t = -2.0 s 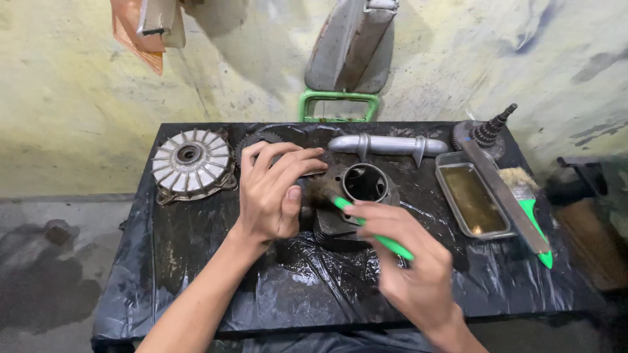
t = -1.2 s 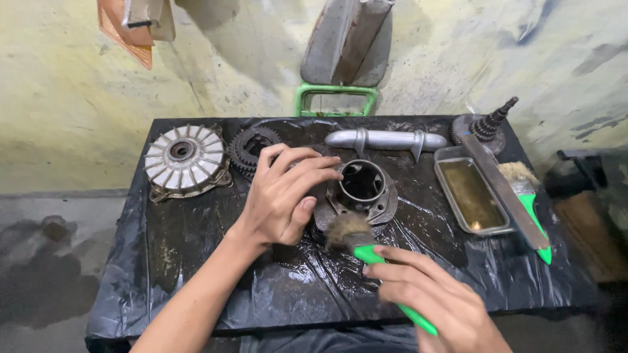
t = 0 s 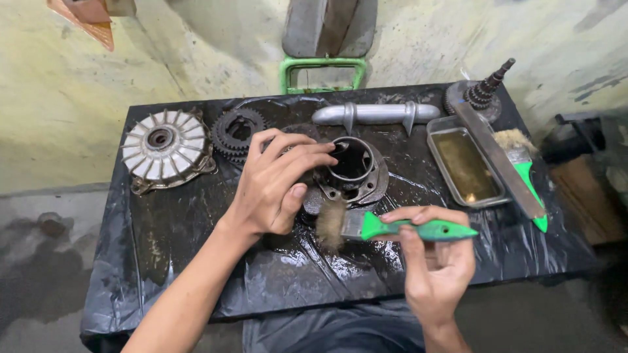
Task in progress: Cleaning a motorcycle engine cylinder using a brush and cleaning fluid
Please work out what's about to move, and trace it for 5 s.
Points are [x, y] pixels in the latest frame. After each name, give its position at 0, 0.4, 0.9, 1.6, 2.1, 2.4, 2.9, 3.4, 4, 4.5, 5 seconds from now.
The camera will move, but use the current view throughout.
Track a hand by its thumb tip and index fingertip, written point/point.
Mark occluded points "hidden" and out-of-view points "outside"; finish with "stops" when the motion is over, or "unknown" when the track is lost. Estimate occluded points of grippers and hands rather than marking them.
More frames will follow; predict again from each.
green-handled paintbrush: [391, 228] [354, 224] [334, 221] [376, 246] [389, 244] [343, 233] [345, 233] [358, 230] [339, 204] [363, 231] [372, 225]
dark metal engine cylinder: [347, 179] [349, 181] [347, 181] [339, 179] [340, 178] [345, 177] [341, 177] [341, 176] [339, 176] [329, 175] [328, 178]
left hand: [303, 187]/[332, 162] [299, 188]/[330, 162] [299, 191]/[328, 163] [297, 192]/[328, 164] [297, 191]/[328, 162] [296, 192]/[328, 164] [295, 191]/[326, 164] [295, 192]/[326, 164] [297, 197]/[327, 159] [295, 195]/[326, 149] [297, 199]/[323, 145]
right hand: [407, 228]/[419, 221] [362, 231]/[387, 233] [330, 237]/[355, 240] [385, 254]/[406, 269] [399, 250]/[419, 265] [344, 250]/[367, 253] [350, 247]/[373, 250] [373, 239]/[387, 235] [356, 222]/[348, 214] [381, 242]/[374, 242] [389, 237]/[382, 238]

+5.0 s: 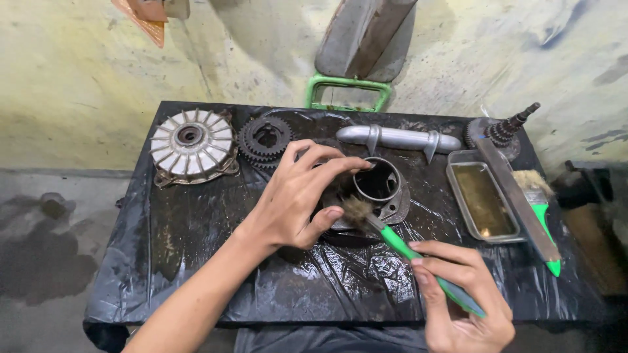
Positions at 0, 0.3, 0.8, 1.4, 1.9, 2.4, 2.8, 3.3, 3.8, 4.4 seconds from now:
green-handled paintbrush: [404, 249] [386, 227] [406, 243] [394, 233] [394, 238] [403, 239] [385, 240] [419, 260] [448, 270] [384, 244]
dark metal engine cylinder: [368, 197] [375, 195] [377, 197] [379, 196] [379, 196] [382, 195] [378, 197] [374, 196] [373, 197] [384, 197]
right hand: [421, 263]/[413, 263] [401, 240]/[393, 240] [423, 262]/[413, 261] [405, 255]/[400, 254] [409, 263]/[401, 264] [415, 258]/[411, 261] [394, 267]/[392, 265] [437, 289]/[431, 293] [478, 300]/[468, 300] [407, 270]/[391, 267]

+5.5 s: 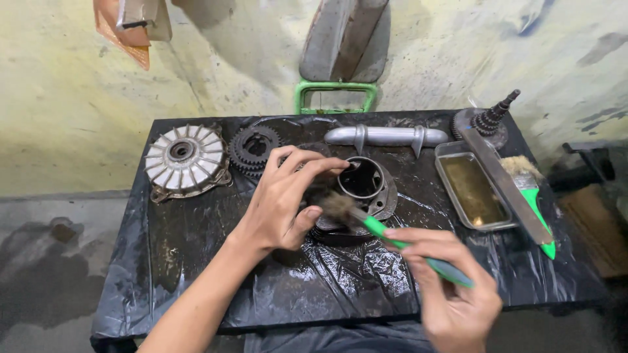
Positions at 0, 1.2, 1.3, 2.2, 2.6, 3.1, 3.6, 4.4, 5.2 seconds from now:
green-handled paintbrush: [387, 234] [408, 237] [379, 235] [418, 254] [406, 255] [416, 248] [435, 250] [411, 237] [396, 240]
right hand: [416, 256]/[406, 257] [441, 257]/[430, 260] [404, 254]/[395, 259] [433, 285]/[430, 292] [419, 289]/[416, 290] [429, 276]/[429, 286] [455, 278]/[452, 280] [435, 259]/[431, 266] [422, 244]/[427, 241]

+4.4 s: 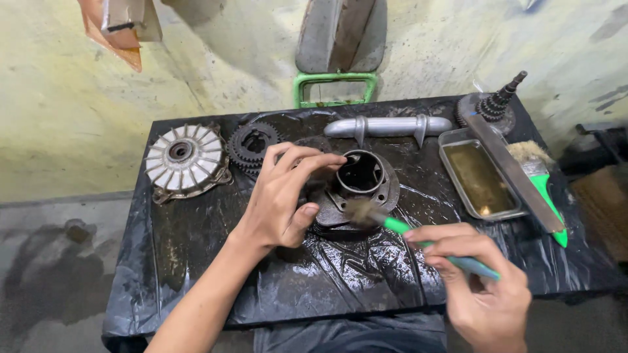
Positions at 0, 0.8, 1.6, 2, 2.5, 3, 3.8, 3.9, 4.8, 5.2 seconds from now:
green-handled paintbrush: [410, 232] [395, 236] [393, 238] [423, 241] [431, 234] [453, 223] [457, 225] [451, 234] [465, 211] [444, 185]
right hand: [435, 255]/[431, 262] [421, 240]/[427, 236] [412, 249]/[430, 248] [436, 244]/[463, 249] [447, 236]/[479, 242] [463, 229]/[496, 236] [467, 230]/[501, 239] [459, 242]/[492, 249] [476, 220]/[505, 228] [456, 194]/[480, 202]

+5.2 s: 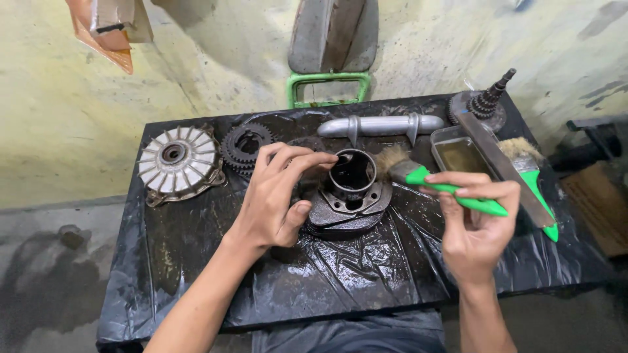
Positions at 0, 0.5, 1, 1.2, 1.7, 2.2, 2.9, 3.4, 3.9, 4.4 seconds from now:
green-handled paintbrush: [434, 182] [435, 183] [416, 164] [403, 154] [410, 227] [432, 236] [397, 158] [392, 245] [441, 197] [426, 168]
left hand: [307, 208]/[331, 161] [318, 201]/[332, 159] [318, 202]/[332, 158] [317, 202]/[331, 157] stops
right hand: [445, 191]/[469, 198] [452, 188]/[467, 190] [426, 169]/[439, 174] [410, 157]/[422, 160] [429, 233]/[447, 234] [450, 248]/[474, 251] [407, 168]/[418, 169] [417, 270]/[420, 270] [458, 208]/[473, 214] [440, 180]/[451, 182]

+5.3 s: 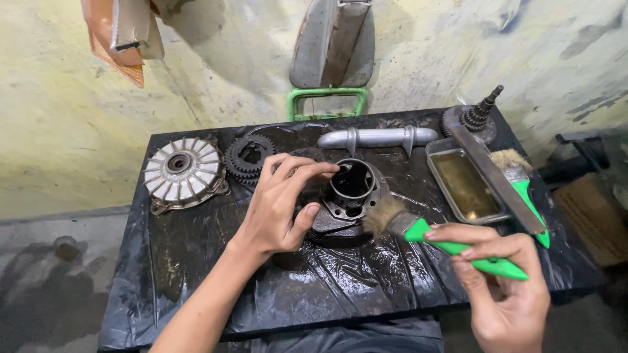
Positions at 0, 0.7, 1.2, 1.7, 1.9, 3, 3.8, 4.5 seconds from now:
green-handled paintbrush: [437, 238] [440, 196] [444, 216] [442, 215] [447, 216] [452, 234] [441, 239] [403, 247]
left hand: [318, 206]/[332, 169] [316, 207]/[332, 170] [315, 196]/[337, 177] [340, 199]/[337, 187] [342, 194]/[335, 189] [379, 194]/[342, 193] [352, 203]/[332, 200] [345, 206]/[354, 165]
right hand: [461, 258]/[471, 261] [453, 209]/[464, 213] [465, 229]/[476, 232] [464, 229]/[478, 232] [472, 229]/[485, 232] [482, 252]/[495, 255] [470, 255]/[483, 257] [422, 257]/[438, 260]

